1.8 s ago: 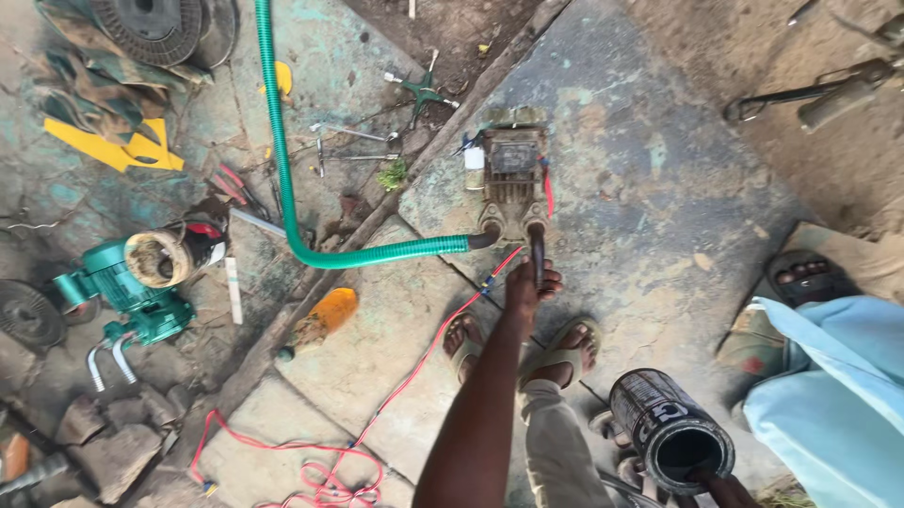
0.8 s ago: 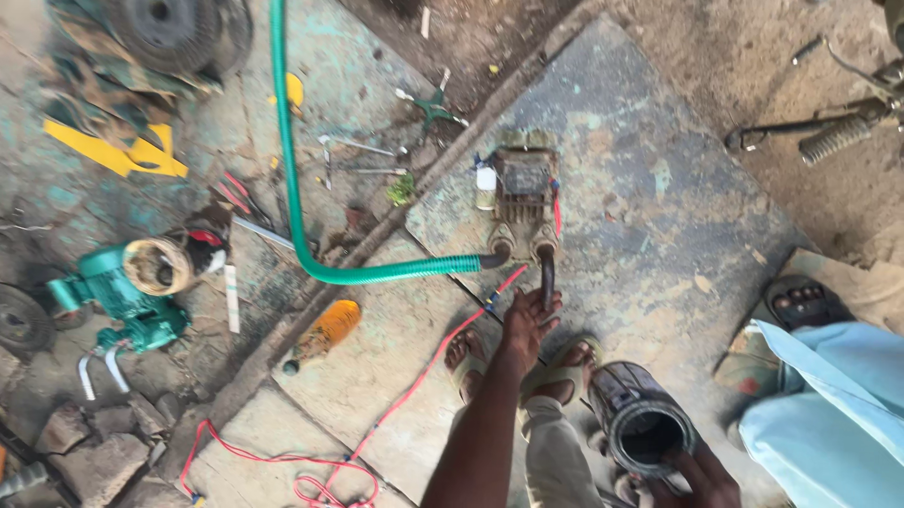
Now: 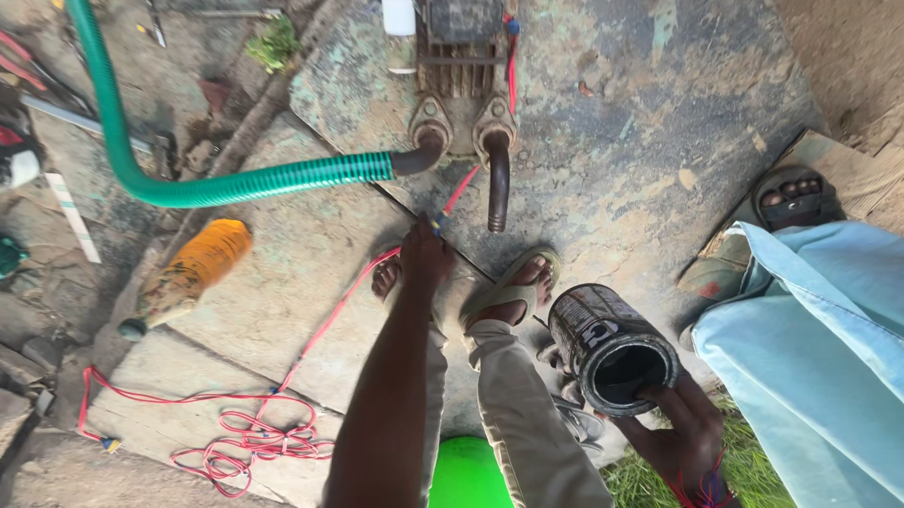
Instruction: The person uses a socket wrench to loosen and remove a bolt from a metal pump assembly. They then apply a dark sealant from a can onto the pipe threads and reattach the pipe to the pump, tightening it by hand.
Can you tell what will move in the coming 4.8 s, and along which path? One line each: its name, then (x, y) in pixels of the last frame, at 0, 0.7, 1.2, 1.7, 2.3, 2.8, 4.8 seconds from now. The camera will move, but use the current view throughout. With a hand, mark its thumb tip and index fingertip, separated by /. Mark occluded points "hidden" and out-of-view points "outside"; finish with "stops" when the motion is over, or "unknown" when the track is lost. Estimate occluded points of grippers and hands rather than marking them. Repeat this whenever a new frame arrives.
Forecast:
open black tin can: (612, 349) (636, 358) (568, 351) (546, 329) (623, 252) (620, 230) hidden
red electrical cable: (346, 292) (434, 320) (446, 315) stops
left hand: (445, 244)/(421, 216) (511, 211)/(517, 196) (464, 168)/(549, 179) (423, 200)/(433, 195) (437, 175)/(411, 136) (451, 166)/(427, 129) (266, 195)/(239, 180)
right hand: (617, 408)/(640, 389) (633, 409)/(662, 390) (593, 393)/(612, 367) (570, 368)/(589, 349) (618, 280)/(646, 279) (635, 272)/(657, 271) unknown

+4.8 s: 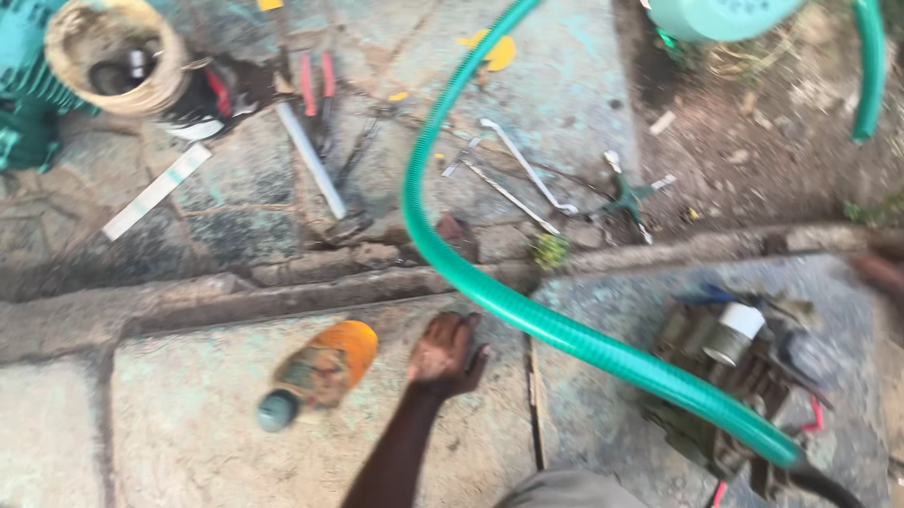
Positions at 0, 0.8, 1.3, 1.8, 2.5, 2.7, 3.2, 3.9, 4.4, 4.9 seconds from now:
green cross socket wrench: (627, 198) (627, 198) (627, 198) (630, 197) (813, 176) outside outside outside outside outside
left hand: (484, 347)/(475, 316) (478, 336)/(465, 308) (480, 338)/(467, 309) (480, 340)/(471, 309) (493, 341)/(485, 307) (499, 342)/(487, 312) (511, 353)/(507, 328) outside/(673, 506) outside (863, 498)/(829, 447)

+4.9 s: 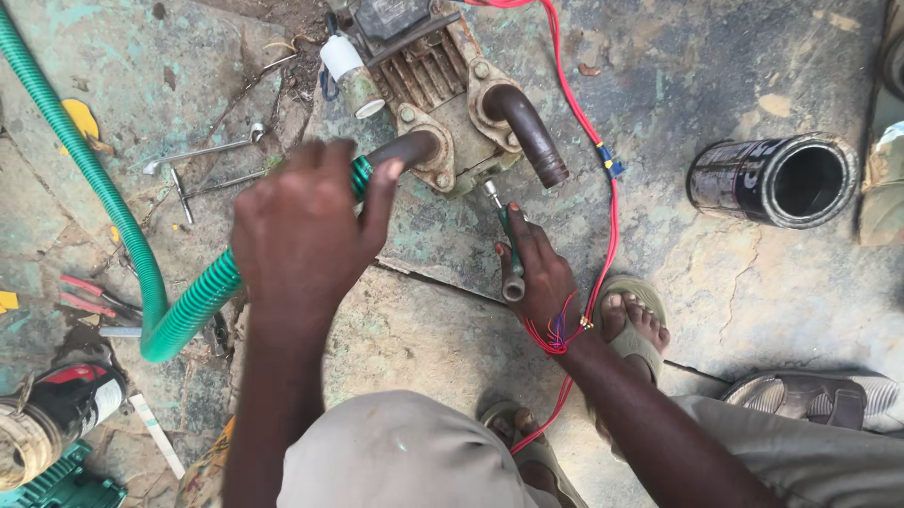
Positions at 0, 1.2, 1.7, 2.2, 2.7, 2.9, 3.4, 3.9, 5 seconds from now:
green cross socket wrench: (510, 246) (510, 234) (495, 242) (520, 227) (507, 249) (526, 249) (510, 242) (506, 242) (476, 225)
green ribbed hose: (160, 346) (160, 346) (160, 346) (160, 346) (160, 346) (160, 346) (160, 346) (160, 346) (136, 339)
left hand: (392, 156)/(341, 151) (411, 180)/(342, 188) (419, 190)/(352, 196) (422, 187)/(354, 194) (474, 273)/(472, 248) (525, 306)/(509, 237) (494, 244)/(497, 228) (490, 235)/(495, 220) (408, 134)/(344, 134)
right hand: (499, 248)/(513, 200) (489, 210)/(488, 200) (505, 208)/(483, 219) (498, 206)/(486, 205) (531, 213)/(505, 205) (539, 224)/(501, 244) (513, 241)/(508, 250) (504, 240)/(506, 250) (474, 200)/(481, 198)

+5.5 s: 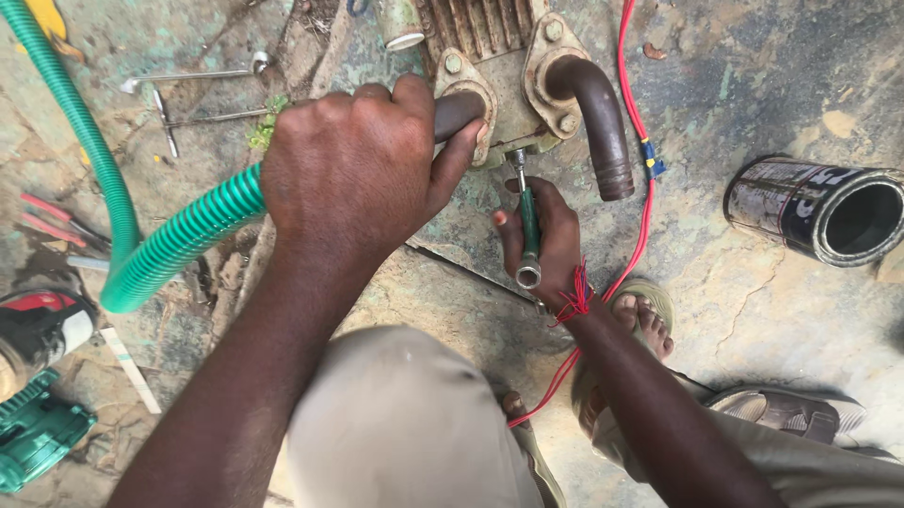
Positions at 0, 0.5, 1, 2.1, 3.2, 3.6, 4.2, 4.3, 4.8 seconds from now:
green cross socket wrench: (528, 227) (531, 228) (536, 225) (513, 262) (479, 233) (477, 228) (555, 224) (560, 218) (558, 214)
metal pump with bent pipes: (487, 37) (498, 32) (508, 31) (483, 52) (493, 83) (500, 72) (495, 78) (503, 84) (505, 70)
green ribbed hose: (120, 296) (128, 294) (138, 277) (85, 339) (99, 338) (121, 294) (105, 320) (115, 322) (113, 315)
left hand: (471, 133)/(393, 128) (475, 122)/(392, 112) (478, 109)/(396, 108) (472, 123)/(390, 122) (441, 148)/(402, 107) (430, 107)/(380, 81) (432, 113)/(378, 52) (437, 117)/(387, 59) (430, 121)/(376, 64)
right hand: (499, 217)/(514, 184) (489, 243)/(513, 196) (505, 254)/(511, 195) (465, 266)/(497, 209) (462, 222)/(480, 170) (466, 222)/(466, 183) (534, 220)/(549, 168) (541, 209)/(558, 157) (532, 207)/(559, 154)

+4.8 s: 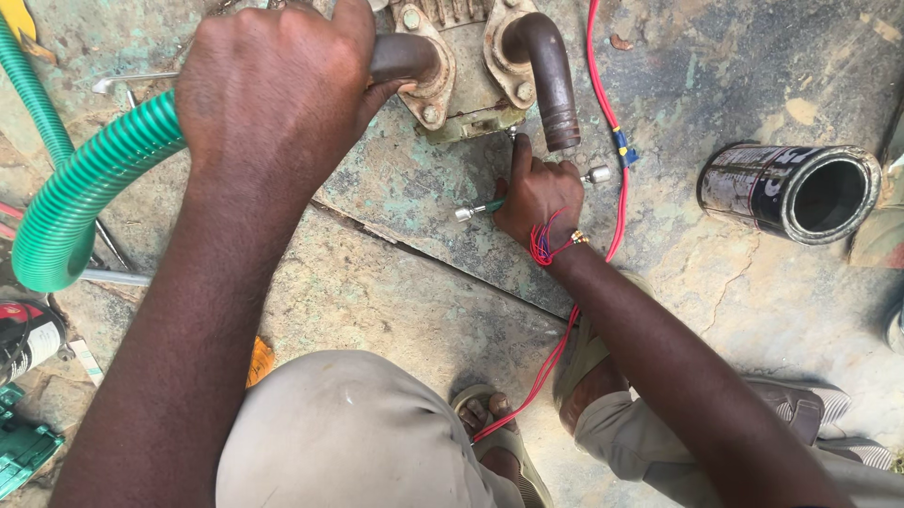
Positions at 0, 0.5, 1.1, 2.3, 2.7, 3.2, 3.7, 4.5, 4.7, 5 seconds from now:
green cross socket wrench: (530, 195) (528, 190) (515, 190) (530, 194) (526, 191) (519, 189) (512, 188) (500, 166) (500, 158) (515, 168)
metal pump with bent pipes: (459, 25) (459, 18) (468, 4) (467, 12) (469, 3) outside outside outside outside outside
green ribbed hose: (44, 270) (68, 268) (102, 221) (79, 248) (79, 244) (75, 238) (88, 216) (131, 151) (141, 136) outside
left hand: (388, 81)/(328, 18) (404, 83)/(335, 51) (404, 68)/(323, 58) (392, 78)/(328, 42) (394, 78)/(329, 45) (396, 72)/(327, 51) (390, 73)/(330, 45) (355, 9)/outside (352, 0)/outside (340, 17)/outside
right hand: (504, 189)/(528, 134) (503, 179)/(529, 121) (506, 190)/(506, 145) (512, 187)/(530, 130) (501, 184)/(532, 125) (491, 181)/(526, 121) (506, 185)/(518, 124) (491, 161)/(494, 131) (484, 158)/(489, 126) (498, 168)/(508, 118)

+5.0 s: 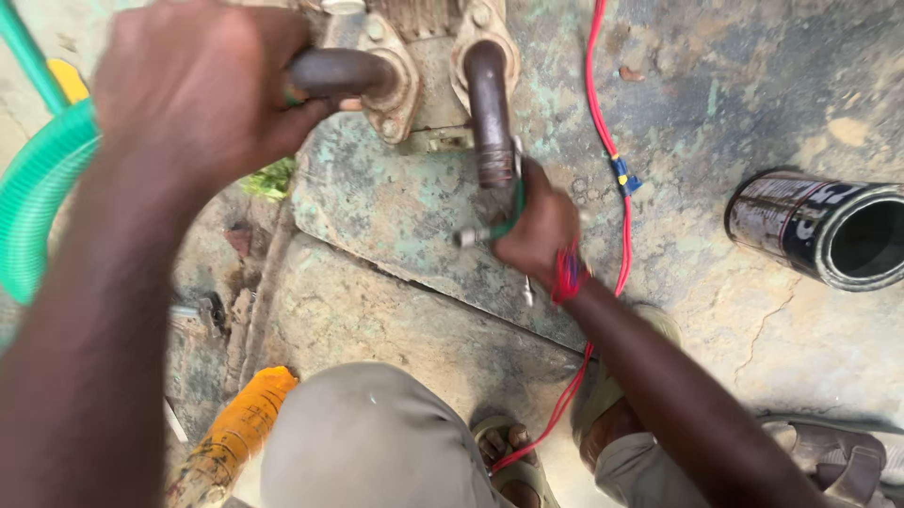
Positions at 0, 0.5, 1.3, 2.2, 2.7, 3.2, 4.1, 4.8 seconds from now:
green cross socket wrench: (516, 220) (466, 248) (474, 248) (465, 228) (465, 224) (463, 302) hidden hidden
metal pump with bent pipes: (428, 31) (416, 29) (416, 47) (421, 47) (429, 62) (398, 29) (340, 75) (350, 28)
green ribbed hose: (20, 268) (45, 327) (70, 343) (84, 322) (78, 308) (42, 346) outside outside
left hand: (318, 115)/(286, 74) (337, 121)/(291, 92) (343, 142)/(295, 120) (348, 139)/(311, 111) (347, 142)/(313, 114) (301, 135)/(282, 120) (291, 173)/(248, 96) (391, 107)/(548, 83)
right hand: (498, 220)/(508, 170) (449, 237)/(459, 179) (446, 235)/(473, 176) (451, 227)/(447, 185) (443, 232)/(444, 193) (430, 326)/(447, 255) outside (806, 301)/(830, 283)

